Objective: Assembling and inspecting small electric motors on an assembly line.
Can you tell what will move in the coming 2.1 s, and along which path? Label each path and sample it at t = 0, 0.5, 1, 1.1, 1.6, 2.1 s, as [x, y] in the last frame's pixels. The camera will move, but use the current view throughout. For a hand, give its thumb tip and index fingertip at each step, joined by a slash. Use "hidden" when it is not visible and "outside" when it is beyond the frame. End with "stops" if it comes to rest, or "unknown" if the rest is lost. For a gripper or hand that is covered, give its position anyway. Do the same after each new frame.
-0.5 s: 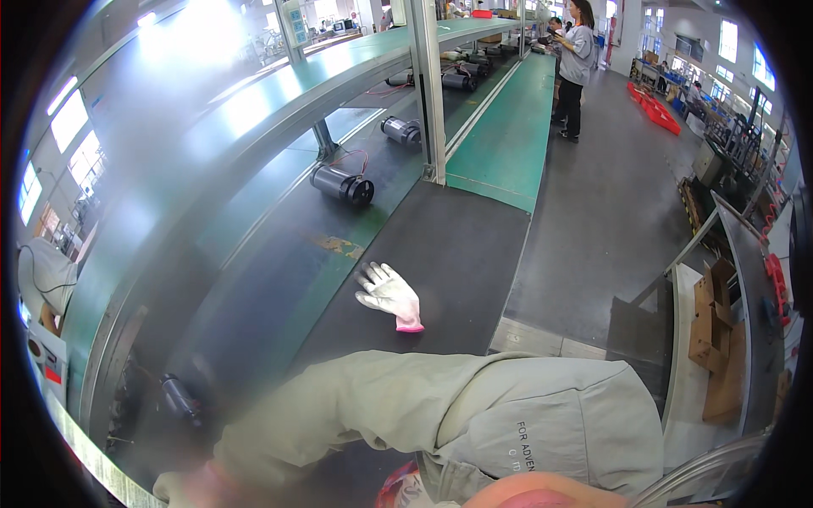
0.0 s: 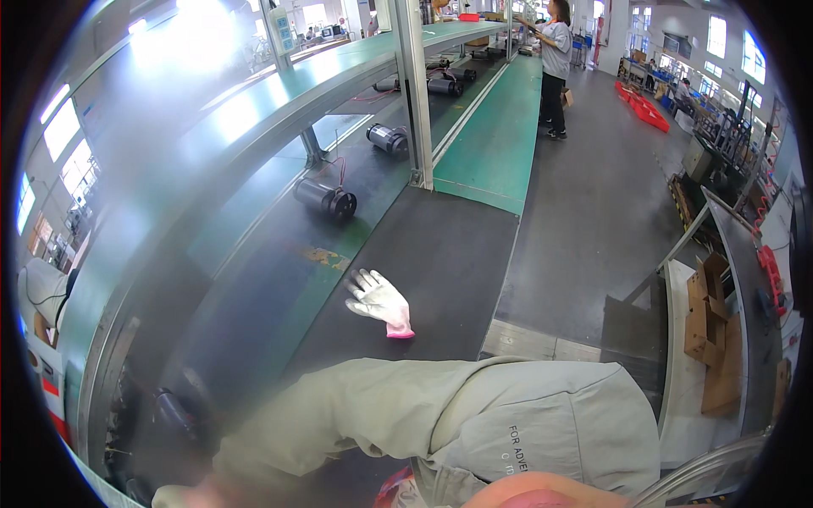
white work glove with pink cuff: [382, 302] [382, 302] [384, 294] [382, 289] [424, 208] [424, 208]
small silver rectangular label: hidden hidden [317, 467] [322, 454] [331, 436] [332, 435]
right hand: outside outside [398, 331]/[383, 324] [402, 311]/[391, 313] [362, 239]/[348, 218] [322, 224]/[323, 222]

